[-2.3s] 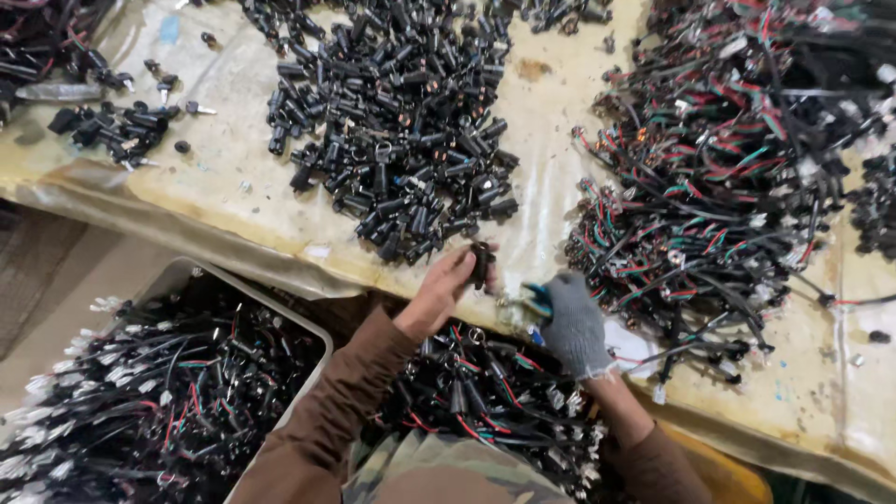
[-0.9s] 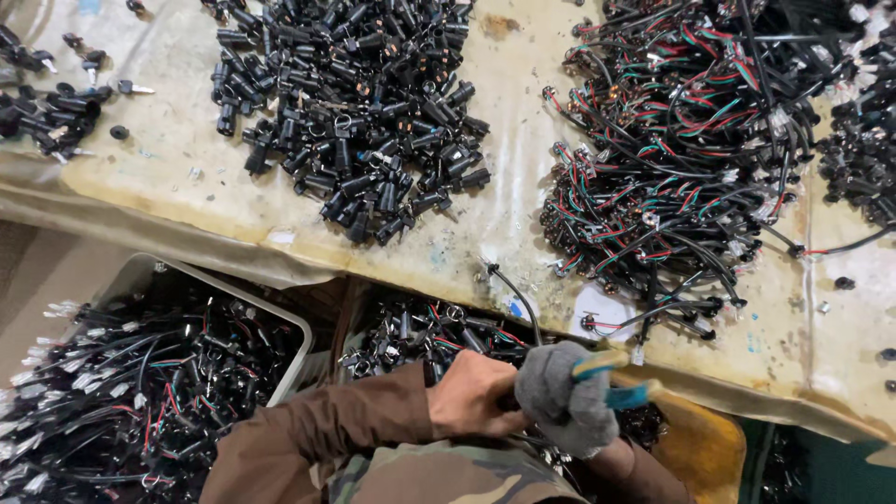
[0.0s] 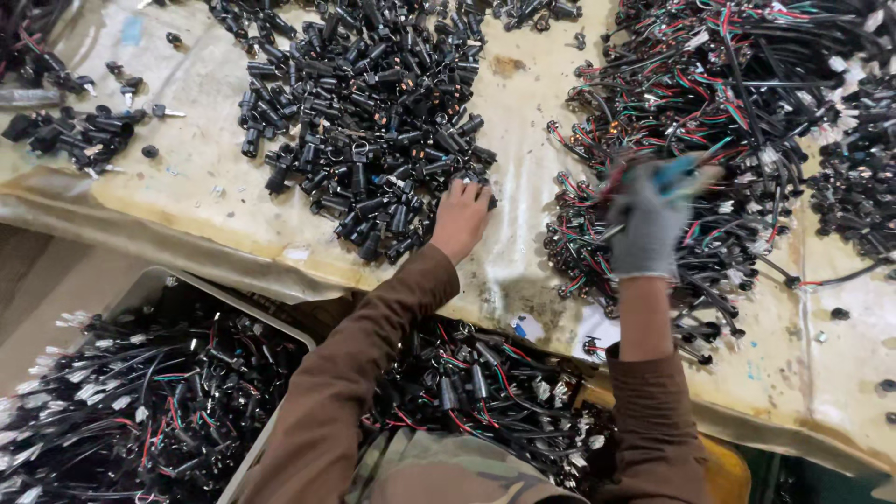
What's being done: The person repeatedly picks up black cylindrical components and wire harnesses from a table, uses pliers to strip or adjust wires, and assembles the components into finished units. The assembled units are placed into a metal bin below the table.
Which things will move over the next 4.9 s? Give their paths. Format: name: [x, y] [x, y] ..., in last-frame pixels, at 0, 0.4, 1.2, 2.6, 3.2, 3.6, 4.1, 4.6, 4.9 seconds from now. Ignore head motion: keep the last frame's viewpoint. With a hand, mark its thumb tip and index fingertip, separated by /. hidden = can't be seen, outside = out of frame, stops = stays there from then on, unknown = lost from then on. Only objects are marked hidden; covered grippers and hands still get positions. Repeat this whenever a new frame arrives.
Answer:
blue-handled pliers: [675, 174] [715, 174] [580, 235] [499, 294] [524, 283] [533, 328] [622, 357] [611, 277] [460, 250]
black lock cylinder: hidden [453, 233] [487, 243] [456, 262] [473, 298] [484, 338] [512, 387] hidden hidden
black wire harness: hidden hidden hidden hidden hidden [502, 270] [502, 312] [513, 370] hidden
left hand: [494, 211]/[492, 187] [472, 242]/[456, 218] [500, 249]/[506, 232] [471, 268]/[468, 250] [482, 314]/[497, 300] [504, 369]/[502, 341] [515, 396]/[512, 379] [476, 429]/[493, 416] [449, 447]/[498, 414]
right hand: [646, 171]/[652, 178] [667, 177]/[660, 188] [549, 232]/[553, 233] [499, 300]/[500, 279] [524, 284]/[531, 275] [503, 350]/[514, 327] [596, 354]/[588, 367] [561, 292]/[555, 301] [469, 254]/[473, 243]

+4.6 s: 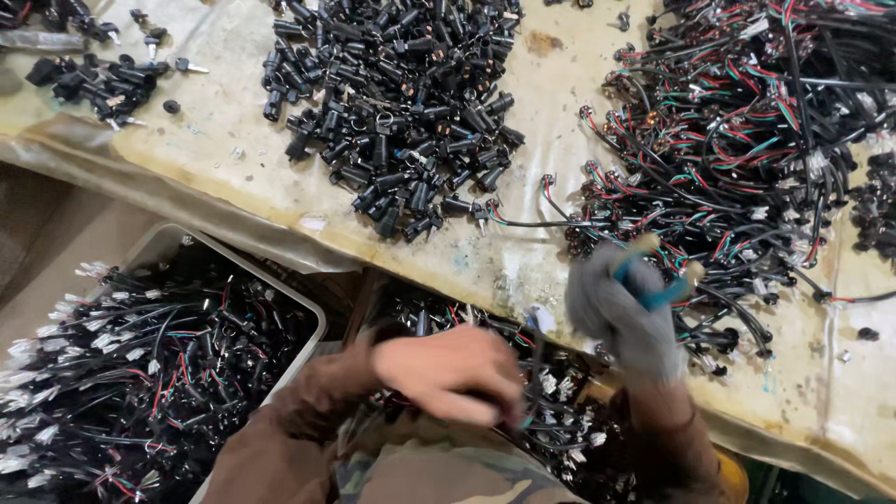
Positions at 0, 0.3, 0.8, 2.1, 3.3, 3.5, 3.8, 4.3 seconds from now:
blue-handled pliers: [652, 277] [487, 235] [514, 267] [546, 323] [529, 214] [511, 276] [530, 269] [536, 277]
black lock cylinder: [459, 207] [459, 207] [471, 206] [503, 335] hidden hidden hidden hidden
black wire harness: [536, 224] hidden hidden [515, 265] hidden hidden hidden hidden
left hand: [494, 420]/[511, 409] [463, 433]/[515, 406] [468, 225]/[470, 196] [518, 357]/[511, 327] [459, 438]/[521, 417] [501, 208]/[499, 192] [503, 201]/[498, 191] [519, 192]/[506, 174]
right hand: [596, 288]/[588, 297] [496, 240]/[501, 229] [502, 271]/[517, 262] [506, 337]/[522, 312] [522, 213]/[537, 210] [510, 286]/[517, 265] [526, 282]/[532, 253] [539, 285]/[549, 273]

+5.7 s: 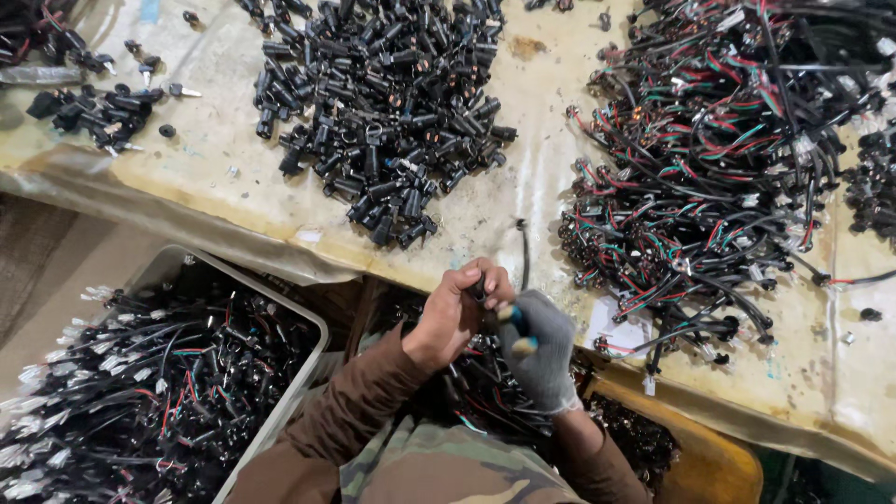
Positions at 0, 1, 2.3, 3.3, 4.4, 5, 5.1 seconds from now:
blue-handled pliers: [517, 329] [574, 366] [687, 460] [551, 229] stops
black lock cylinder: [480, 291] [514, 383] [538, 474] hidden hidden hidden hidden
black wire harness: [526, 259] hidden [546, 396] hidden hidden hidden hidden
bundle of assembled wired locks: [483, 392] [483, 392] [483, 392] [483, 392] [497, 429] [487, 455] [489, 457]
left hand: [476, 273]/[484, 290] [522, 413]/[532, 387] [552, 497]/[569, 464] [466, 487]/[514, 457] [560, 407]/[577, 366] [591, 362]/[578, 360] [571, 376]/[549, 356]
right hand: [499, 316]/[504, 305] [538, 387]/[534, 366] outside/[627, 495] [577, 284]/[601, 248] [633, 426]/[624, 421] [566, 477]/[553, 464] [562, 490]/[548, 474]

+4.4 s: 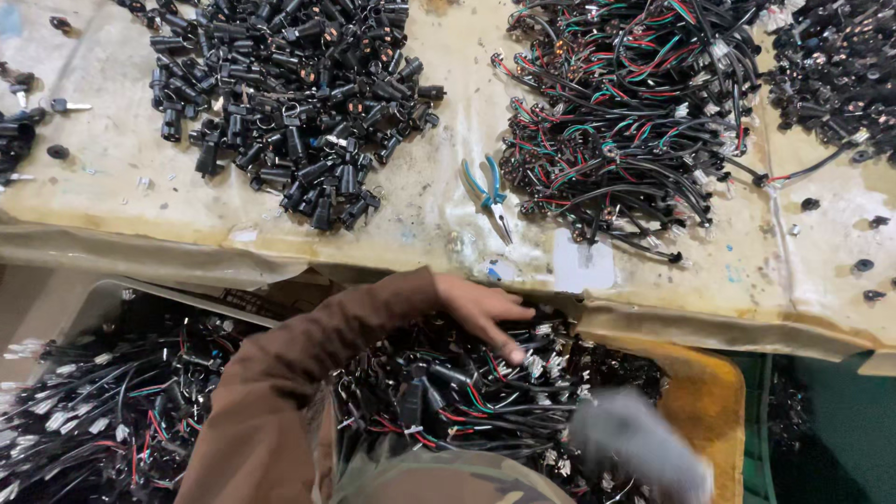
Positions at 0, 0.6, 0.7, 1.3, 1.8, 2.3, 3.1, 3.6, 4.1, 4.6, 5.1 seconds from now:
bundle of assembled wired locks: [462, 392] [465, 423] [468, 425] [468, 418] [461, 415] [468, 422] outside [112, 385] stops
left hand: [518, 357]/[533, 316] [545, 310]/[535, 312] [530, 328]/[509, 315] [520, 321]/[491, 327] [511, 334]/[496, 331] [480, 393]/[477, 354] outside outside [238, 330]/[219, 312] [418, 24]/[399, 20] outside
right hand: [592, 360]/[584, 358] [545, 425]/[531, 416] [543, 438]/[529, 427] [545, 419]/[517, 408] [553, 423]/[524, 396] [530, 433]/[507, 412] outside [244, 356]/[247, 352] [410, 294]/[416, 252] [340, 292]/[282, 237] [348, 239]/[318, 172]

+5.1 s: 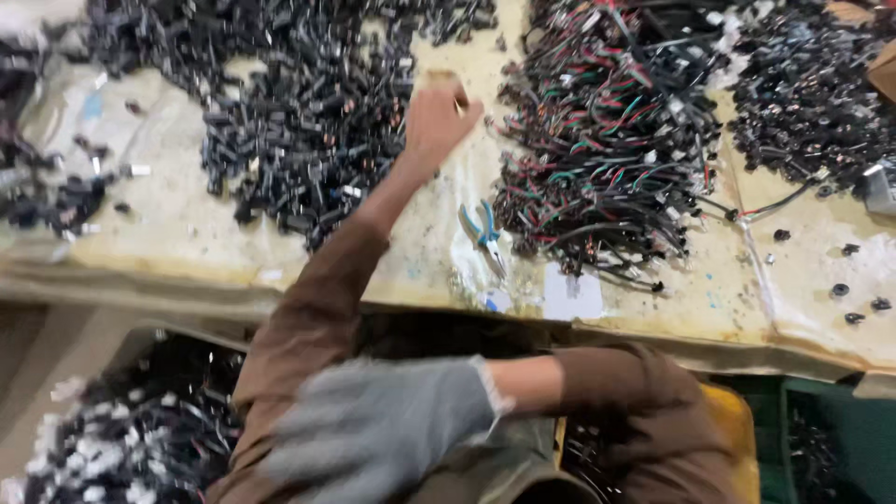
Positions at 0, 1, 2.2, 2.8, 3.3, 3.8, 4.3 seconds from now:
blue-handled pliers: [486, 237] [481, 238] [492, 280] [574, 223] [586, 249] [558, 271] [544, 253]
black lock cylinder: hidden hidden hidden [474, 237] [458, 247] [459, 317] [450, 323]
left hand: [480, 106]/[465, 105] [553, 322]/[609, 297] [449, 175]/[453, 153] [480, 248]/[483, 213] [460, 254]/[464, 232] [448, 313]/[464, 316] [466, 334]/[456, 322]
right hand: [367, 299]/[346, 245] [470, 225]/[491, 199] [487, 260]/[494, 233] [568, 210]/[582, 206] [571, 217]/[586, 218] [551, 265]/[557, 252] [535, 256]/[525, 242]

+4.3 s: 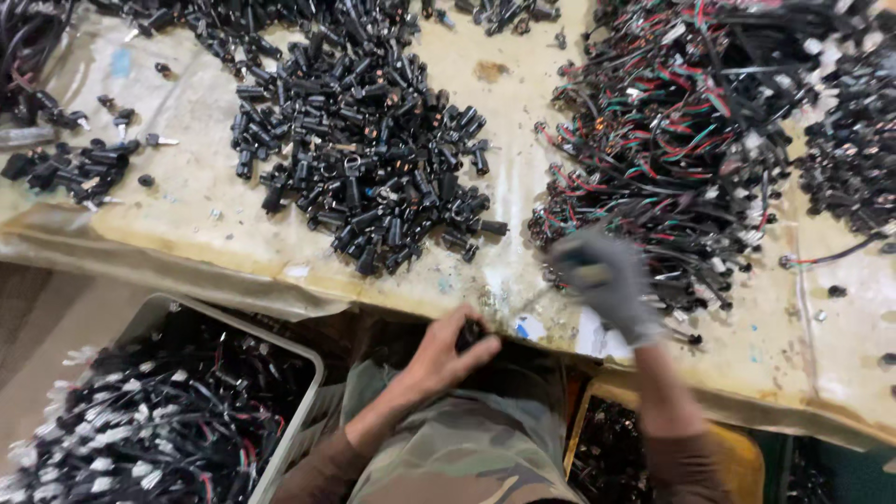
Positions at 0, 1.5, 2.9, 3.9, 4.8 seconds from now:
blue-handled pliers: [577, 263] [532, 354] [649, 294] [513, 314] [533, 377]
black lock cylinder: [472, 333] [490, 374] [393, 386] hidden hidden
black wire harness: [529, 301] [492, 293] [471, 419] hidden hidden
black lock cylinder: [491, 227] [491, 227] [491, 227] [506, 355] [495, 366]
left hand: [488, 347]/[478, 332] [498, 391]/[487, 369] [419, 417]/[431, 390] [528, 387]/[508, 359] [507, 409]/[507, 386]
right hand: [572, 273]/[563, 257] [506, 369]/[502, 346] [646, 290]/[638, 284] [510, 315]/[520, 305] [526, 390]/[517, 367]

